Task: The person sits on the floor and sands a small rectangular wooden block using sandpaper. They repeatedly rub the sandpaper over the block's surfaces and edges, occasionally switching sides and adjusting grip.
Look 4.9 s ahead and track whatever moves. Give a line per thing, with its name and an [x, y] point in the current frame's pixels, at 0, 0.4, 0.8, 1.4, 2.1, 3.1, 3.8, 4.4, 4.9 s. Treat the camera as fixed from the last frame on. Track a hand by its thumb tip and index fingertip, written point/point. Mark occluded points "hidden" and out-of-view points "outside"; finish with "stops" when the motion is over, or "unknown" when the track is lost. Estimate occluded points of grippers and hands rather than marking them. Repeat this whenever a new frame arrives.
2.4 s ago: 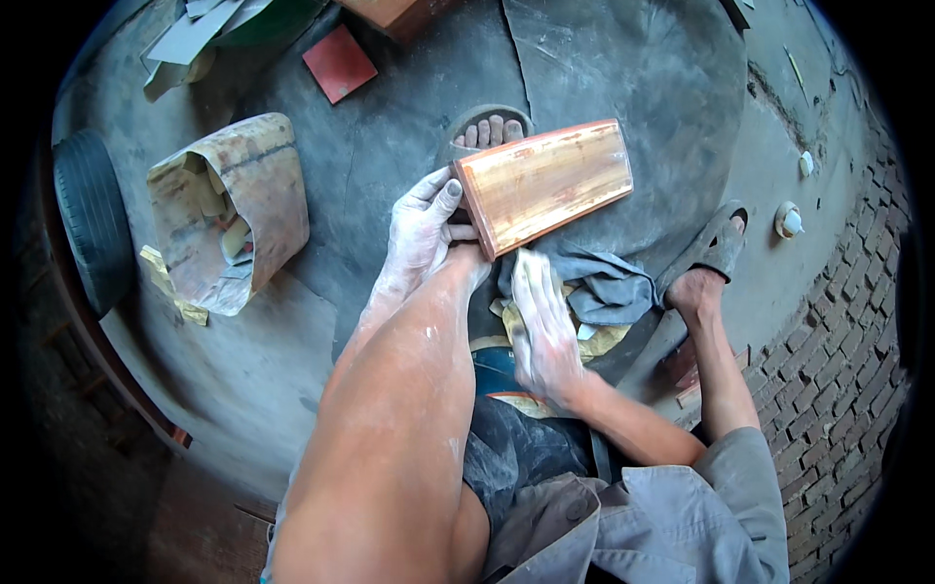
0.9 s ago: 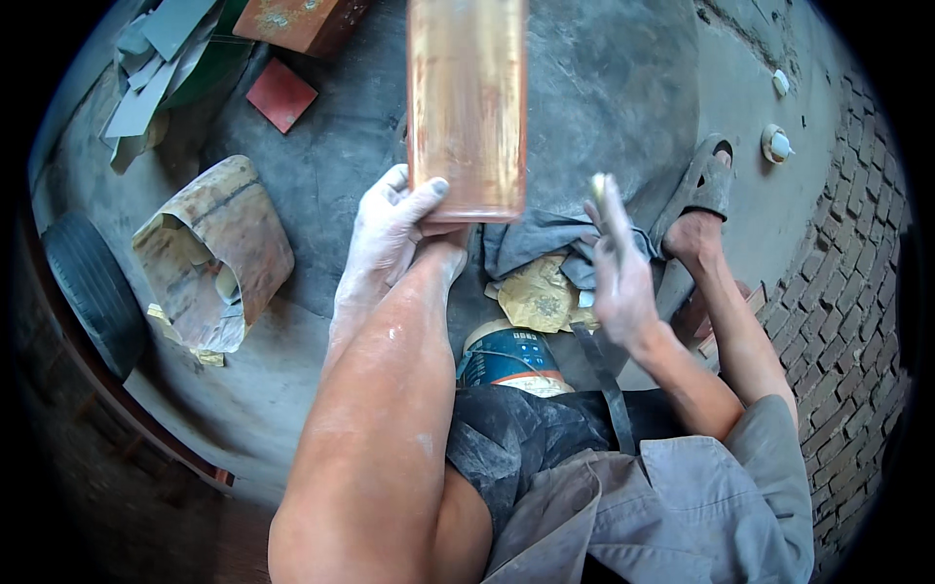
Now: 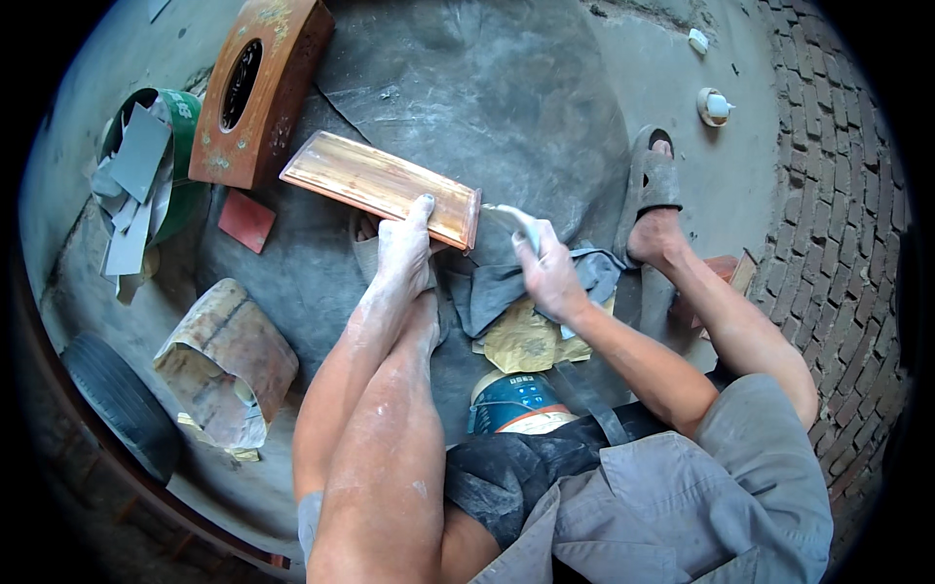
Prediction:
rectangular wooden board: [383, 187] [377, 190] [376, 189] [379, 185] [376, 186] [378, 180] [379, 172] [431, 190] [443, 187]
folded pale sandpaper piece: [514, 222] [476, 238] [475, 220] [481, 203] [463, 243] [444, 220] [431, 192] [526, 210] [541, 198]
left hand: [430, 195]/[427, 195] [421, 196]/[419, 198] [420, 195]/[419, 196] [423, 194]/[422, 196] [420, 193]/[419, 197] [412, 188]/[423, 195] [404, 178]/[424, 186] [452, 230]/[438, 181] [460, 194]/[419, 137]
right hand: [512, 242]/[505, 213] [479, 247]/[469, 209] [477, 236]/[469, 204] [482, 239]/[470, 205] [466, 259]/[456, 223] [443, 244]/[437, 208] [434, 220]/[424, 184] [508, 208]/[500, 210] [519, 199]/[514, 205]

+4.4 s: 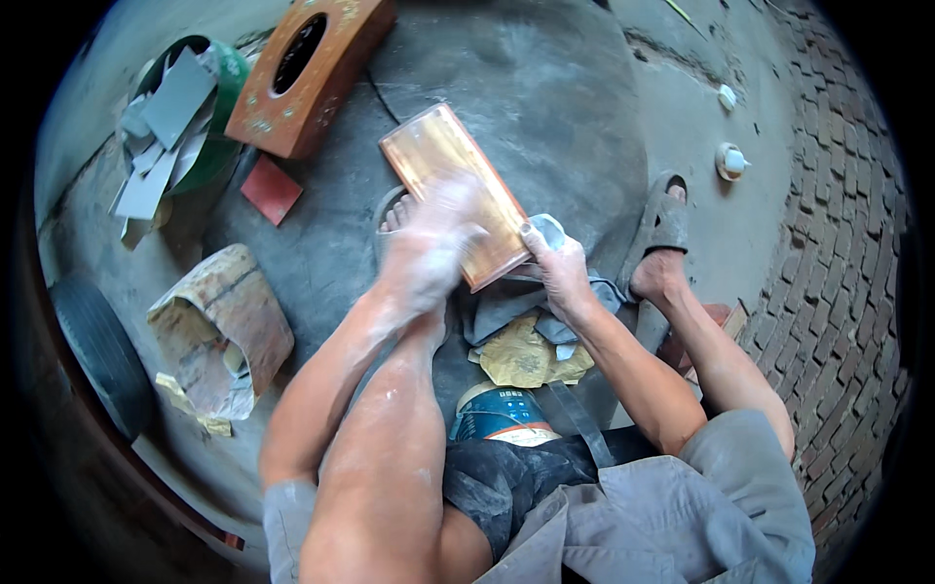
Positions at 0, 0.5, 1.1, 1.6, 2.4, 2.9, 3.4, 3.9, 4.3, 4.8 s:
rectangular wooden board: [459, 196] [470, 196] [479, 192] [535, 168] [473, 192] [463, 191] [468, 191] [471, 193] [475, 194] [483, 193]
folded pale sandpaper piece: [545, 231] [561, 222] [570, 215] [587, 247] [550, 138] [505, 130] [452, 198] [501, 126] [477, 178] [482, 135]
left hand: [477, 237]/[471, 188] [485, 205]/[456, 144] [470, 176]/[427, 123] [476, 239]/[448, 202] [431, 229]/[430, 227] [433, 229]/[430, 227] [427, 228]/[428, 228] [413, 217]/[429, 238] [408, 218]/[421, 243] [420, 220]/[431, 241]
right hand: [528, 226]/[520, 227] [541, 220]/[533, 225] [547, 213]/[541, 216] [570, 237]/[559, 231] [551, 154]/[549, 138] [499, 168]/[501, 135] [471, 211]/[458, 171] [491, 195]/[480, 161] [480, 208]/[475, 174] [475, 183]/[471, 144]

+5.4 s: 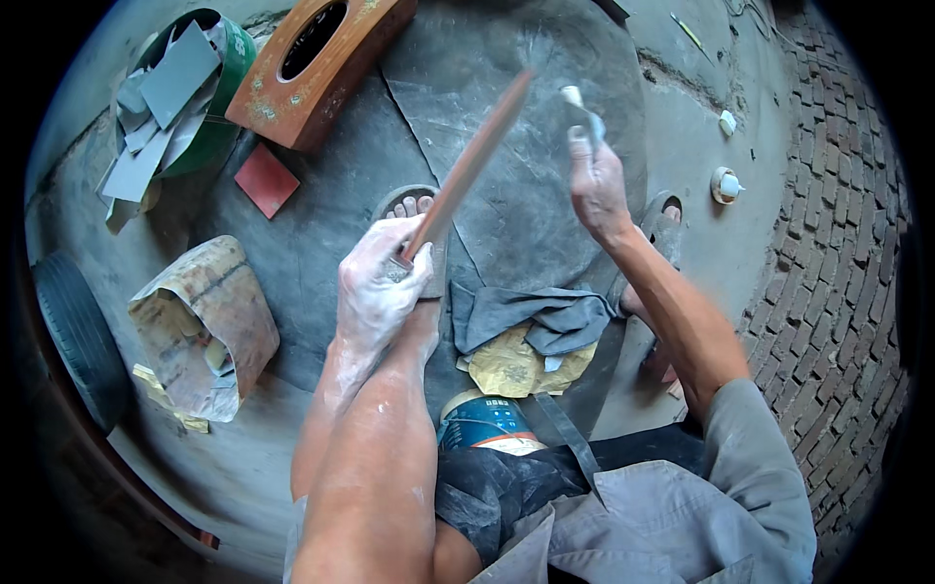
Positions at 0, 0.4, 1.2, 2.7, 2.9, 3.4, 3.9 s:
rectangular wooden board: [467, 165] [475, 224] [472, 235] [445, 239] stops
folded pale sandpaper piece: [584, 114] [573, 185] [516, 188] [533, 230] [533, 230] [533, 230] hidden
grey cloth rag: [532, 317] [532, 317] [532, 317] [532, 317] [532, 317] [538, 308] [561, 203]
small light-blue sandpaper scrap: [554, 362] [554, 362] [554, 362] [554, 362] [554, 362] [537, 352] [544, 264]
left hand: [430, 256]/[427, 219] [434, 311]/[442, 265] [411, 242]/[404, 237] [402, 264]/[401, 282] [402, 260]/[402, 281] [400, 258]/[402, 274] [405, 254]/[406, 272]
right hand: [572, 137]/[566, 125] [569, 191]/[569, 180] [499, 220]/[508, 188] [558, 339]/[562, 315] [563, 358]/[559, 346] [561, 304]/[556, 307] [590, 306]/[600, 287]

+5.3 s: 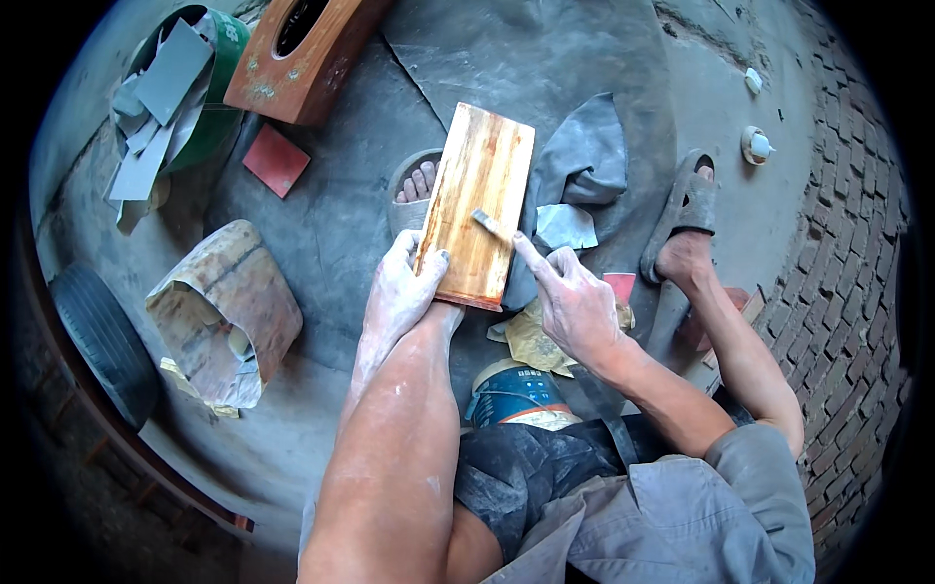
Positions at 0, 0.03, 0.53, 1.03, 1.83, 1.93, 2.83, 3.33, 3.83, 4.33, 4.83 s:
flat metal scraper blade: [504, 234] [503, 235] [499, 238] [508, 258] [497, 222] [496, 208] [484, 211] [478, 219] [500, 189] [508, 204] [502, 142]
left hand: [438, 250]/[435, 242] [438, 252]/[434, 239] [441, 239]/[421, 200] stops
right hand: [546, 284]/[527, 232] [543, 285]/[524, 235] [511, 266]/[486, 220] [519, 280]/[494, 235] [510, 252]/[485, 208] [506, 241]/[481, 195] [495, 235]/[467, 192] [487, 244]/[461, 202] [506, 214]/[483, 171] [514, 228]/[492, 185] [506, 170]/[486, 135]

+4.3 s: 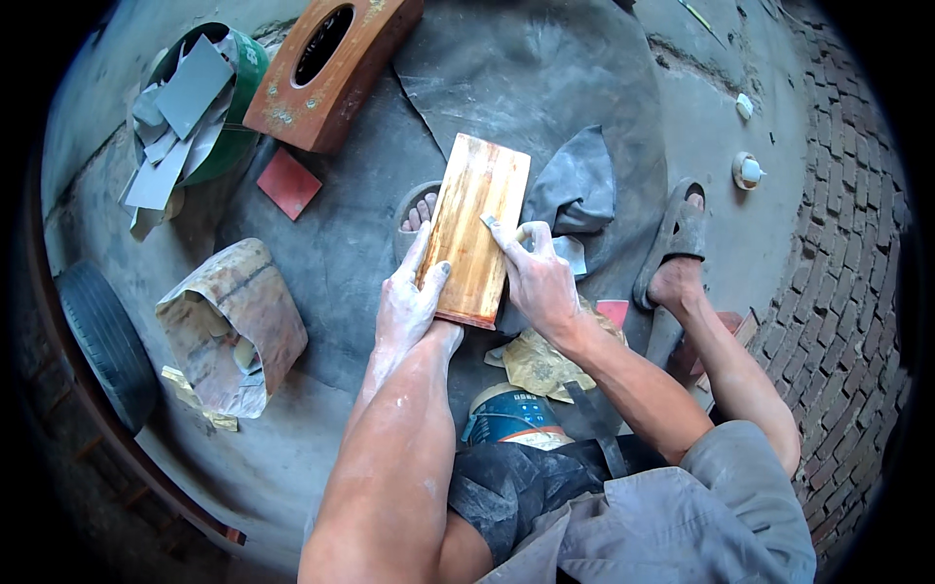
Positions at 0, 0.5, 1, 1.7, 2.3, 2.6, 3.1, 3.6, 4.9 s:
flat metal scraper blade: [508, 234] [504, 174] [506, 192] [513, 192] [520, 192] [512, 182] [494, 192] [526, 229] hidden
left hand: [444, 265]/[426, 226] [448, 265]/[429, 224] [445, 266]/[427, 226] [440, 267]/[424, 230] [436, 267]/[421, 227] [435, 266]/[419, 227] [436, 267]/[418, 229] [457, 236]/[452, 207] [306, 354]/[312, 354]
right hand: [514, 256]/[494, 216] [508, 201]/[490, 167] [506, 213]/[491, 183] [511, 213]/[496, 181] [516, 215]/[510, 182] [513, 205]/[504, 173] [498, 216]/[482, 178] [535, 240]/[512, 213] [594, 316]/[591, 297]

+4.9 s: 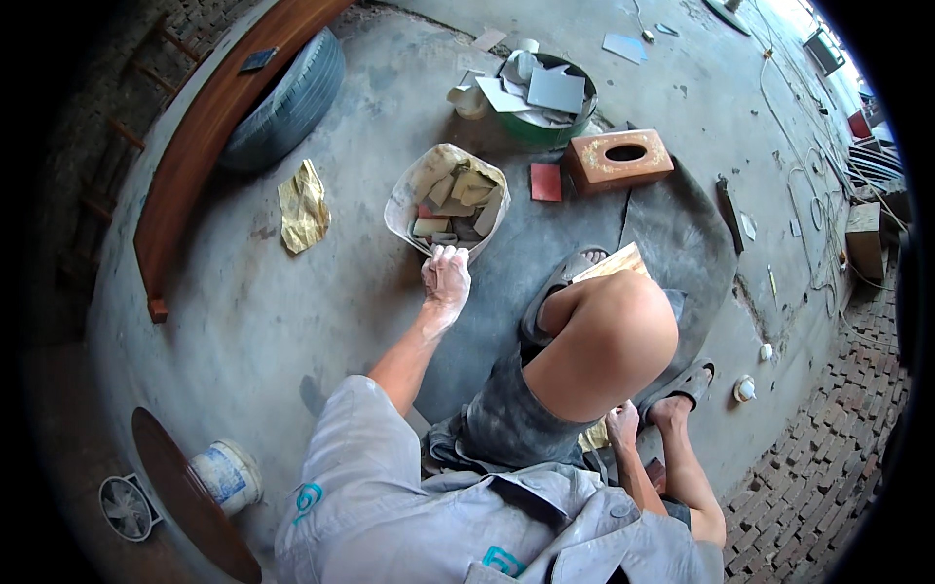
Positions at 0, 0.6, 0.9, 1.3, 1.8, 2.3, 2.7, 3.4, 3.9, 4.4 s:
flat metal scraper blade: hidden hidden hidden [616, 387] [600, 384] [600, 387] [601, 391] stops
dirty white plastic tub: [447, 204] [461, 229] stops
green bucket of sandpaper scraps: [545, 99] [545, 99] [545, 99] [545, 99] [538, 109] [531, 135] stops
flat grey sandpaper sheet: [557, 89] [557, 89] [557, 89] [557, 89] [557, 89] [551, 124] [547, 148] [540, 136] [550, 148] [554, 137]
left hand: [464, 256]/[462, 261] [454, 223]/[453, 216] [451, 202]/[456, 193] [497, 135]/[498, 124] [540, 148]/[539, 149] [531, 126]/[530, 102] [523, 143]/[530, 135] [510, 128]/[523, 119] [529, 166]/[545, 142] [495, 109]/[493, 101]
right hand: [611, 399]/[615, 389] [611, 394]/[615, 387] [612, 396]/[618, 387] [623, 404]/[624, 392] [616, 411]/[615, 400] [615, 418]/[616, 406] [614, 422]/[616, 410] [608, 424]/[607, 414] stops

